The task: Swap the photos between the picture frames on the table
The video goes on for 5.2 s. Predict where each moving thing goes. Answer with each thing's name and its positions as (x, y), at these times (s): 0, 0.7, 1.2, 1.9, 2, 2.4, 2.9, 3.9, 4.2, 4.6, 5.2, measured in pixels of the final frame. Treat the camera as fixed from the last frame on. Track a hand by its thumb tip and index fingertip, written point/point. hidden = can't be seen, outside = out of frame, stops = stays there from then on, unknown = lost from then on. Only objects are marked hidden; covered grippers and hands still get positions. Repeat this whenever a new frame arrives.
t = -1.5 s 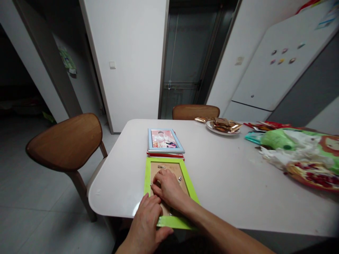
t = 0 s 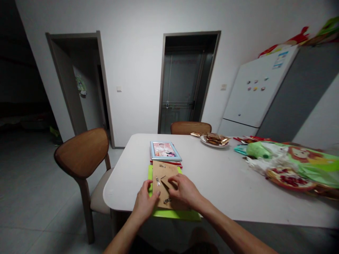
green picture frame: (169, 192) (170, 190) (178, 189) (177, 195) (177, 195) (177, 195) (178, 196) (178, 196) (178, 196) (178, 196) (174, 193)
brown backing board with stand: (167, 186) (131, 188) (129, 189) stops
blue photo of woman in gown: hidden (170, 189) (177, 189) (149, 190) (150, 191) (152, 193) (148, 184) (184, 192) (178, 192) (179, 192) (174, 192)
left hand: (158, 191)/(154, 182) (119, 185)/(119, 180) (173, 208)/(170, 189) (137, 200)/(135, 188) (139, 202)/(137, 192) (140, 206)/(138, 195) (146, 200)/(152, 188) (166, 206)/(164, 190) (173, 222)/(174, 204) (173, 221)/(171, 199) (176, 220)/(176, 205)
right hand: (171, 188)/(167, 183) (186, 190)/(185, 182) (191, 187)/(191, 171) (195, 190)/(194, 182) (194, 191)/(194, 183) (193, 190)/(192, 181) (170, 185)/(168, 177) (192, 180)/(185, 177) (185, 178)/(178, 177) (188, 178)/(182, 174) (183, 181)/(183, 178)

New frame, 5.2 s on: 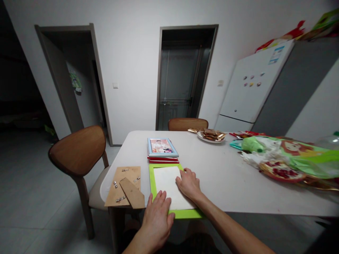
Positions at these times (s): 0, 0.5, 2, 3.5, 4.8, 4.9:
brown backing board with stand: (125, 186) (125, 186) (168, 186) (168, 186) (167, 191) (167, 191)
left hand: (171, 215)/(172, 200) (144, 212)/(145, 190) (167, 221)/(165, 204) (164, 218)/(163, 198) (162, 227)/(159, 200) (161, 228)/(158, 201)
right hand: (179, 177)/(179, 174) (165, 182)/(163, 173) (182, 201)/(176, 193) (171, 204)/(165, 202) (162, 170)/(164, 170) (162, 169)/(164, 169)

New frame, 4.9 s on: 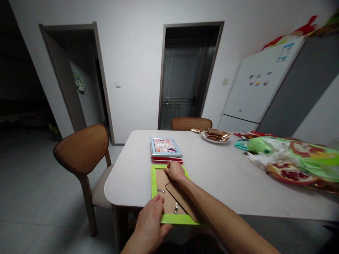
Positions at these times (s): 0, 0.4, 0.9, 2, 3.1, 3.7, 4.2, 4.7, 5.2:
green picture frame: (171, 192) (174, 193) (173, 191) (218, 175) (220, 178) stops
light blue picture frame: (165, 147) (165, 147) (165, 147) (165, 147) (166, 148) (176, 173) (170, 192) stops
brown backing board with stand: hidden hidden hidden hidden hidden (179, 174) (171, 191) (167, 191) (167, 191)
left hand: (166, 227)/(163, 200) (179, 233)/(176, 210) (169, 228)/(167, 212) (209, 186)/(196, 167) (161, 162)/(160, 162) (182, 196)/(186, 177) (182, 224)/(187, 207) (170, 230)/(170, 213) (170, 229)/(169, 214)
right hand: (166, 169)/(168, 168) (172, 168)/(172, 172) (179, 221)/(171, 217) (229, 176)/(226, 171) (165, 160)/(165, 156) (191, 162)/(182, 159) (185, 190)/(180, 178) (183, 190)/(177, 183) (171, 186)/(167, 182)

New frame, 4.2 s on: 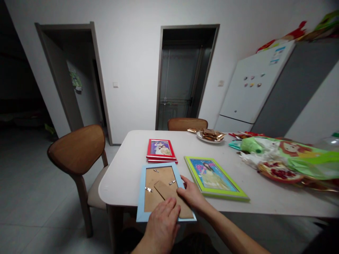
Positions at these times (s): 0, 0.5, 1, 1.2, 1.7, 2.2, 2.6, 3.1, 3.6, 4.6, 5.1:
light blue picture frame: (163, 191) (164, 194) (162, 194) (162, 193) (161, 193) (159, 190) (159, 189) (160, 187) (168, 183) stops
brown backing board with stand: (163, 190) (159, 190) (159, 190) (159, 190) (159, 190) (159, 190) (159, 190) (159, 186) (149, 180) (116, 185) (116, 185)
pink photo with beige paper back: hidden hidden hidden hidden hidden hidden hidden hidden hidden (164, 181) (156, 173)
left hand: (174, 223)/(179, 206) (163, 228)/(163, 212) (162, 228)/(162, 213) (161, 226)/(162, 211) (162, 227)/(162, 209) (156, 222)/(155, 209) (157, 221)/(155, 209) (157, 220)/(157, 205) (141, 184)/(139, 175) (174, 204)/(170, 182) (157, 192)/(161, 175)
right hand: (178, 190)/(174, 177) (177, 189)/(172, 183) (164, 186)/(161, 182) (150, 189)/(151, 188) (155, 176)/(155, 174) (160, 194)/(154, 186) (161, 206)/(155, 206) (165, 198)/(162, 187) (159, 186)/(156, 176) (179, 178)/(179, 163) (177, 178)/(178, 166)

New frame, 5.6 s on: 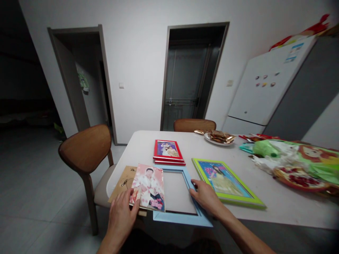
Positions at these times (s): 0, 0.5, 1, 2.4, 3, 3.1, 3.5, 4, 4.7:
brown backing board with stand: (126, 183) (126, 183) (126, 183) (126, 183) (130, 186) (132, 184) (171, 190) (178, 190) (174, 188)
pink photo with beige paper back: (148, 187) (150, 187) (160, 177) (175, 192) (177, 192) (177, 192) hidden hidden hidden
left hand: (136, 199)/(134, 190) (146, 212)/(150, 192) (154, 181)/(156, 177) (165, 213)/(165, 196) (123, 204)/(122, 191) (128, 205)/(127, 190) (166, 213)/(167, 198) (173, 214)/(172, 201) (174, 225)/(169, 201)
right hand: (192, 188)/(191, 181) (164, 187)/(162, 174) (169, 177)/(167, 173) (176, 183)/(174, 178) (134, 205)/(132, 188) (141, 202)/(136, 186) (189, 206)/(178, 194) (193, 208)/(182, 196) (185, 185)/(183, 187)

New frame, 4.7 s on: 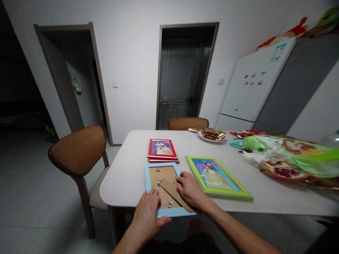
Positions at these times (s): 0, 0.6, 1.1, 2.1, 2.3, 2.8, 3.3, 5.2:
light blue picture frame: (167, 188) (166, 188) (165, 189) (162, 187) (162, 187) (163, 187) (176, 170) (223, 172)
red picture frame with purple photo: (162, 148) (162, 148) (162, 148) (162, 148) (162, 148) (162, 148) (162, 148) (168, 161)
left hand: (168, 223)/(162, 200) (166, 222)/(163, 200) (165, 224)/(162, 200) (160, 222)/(158, 201) (159, 221)/(158, 202) (161, 221)/(163, 202) (178, 180)/(175, 176) unknown
right hand: (179, 183)/(177, 185) (159, 190)/(156, 190) (159, 188)/(156, 188) (166, 200)/(163, 204) (169, 212)/(164, 210) (171, 219)/(161, 198) (185, 182)/(181, 177) (162, 176)/(163, 167)

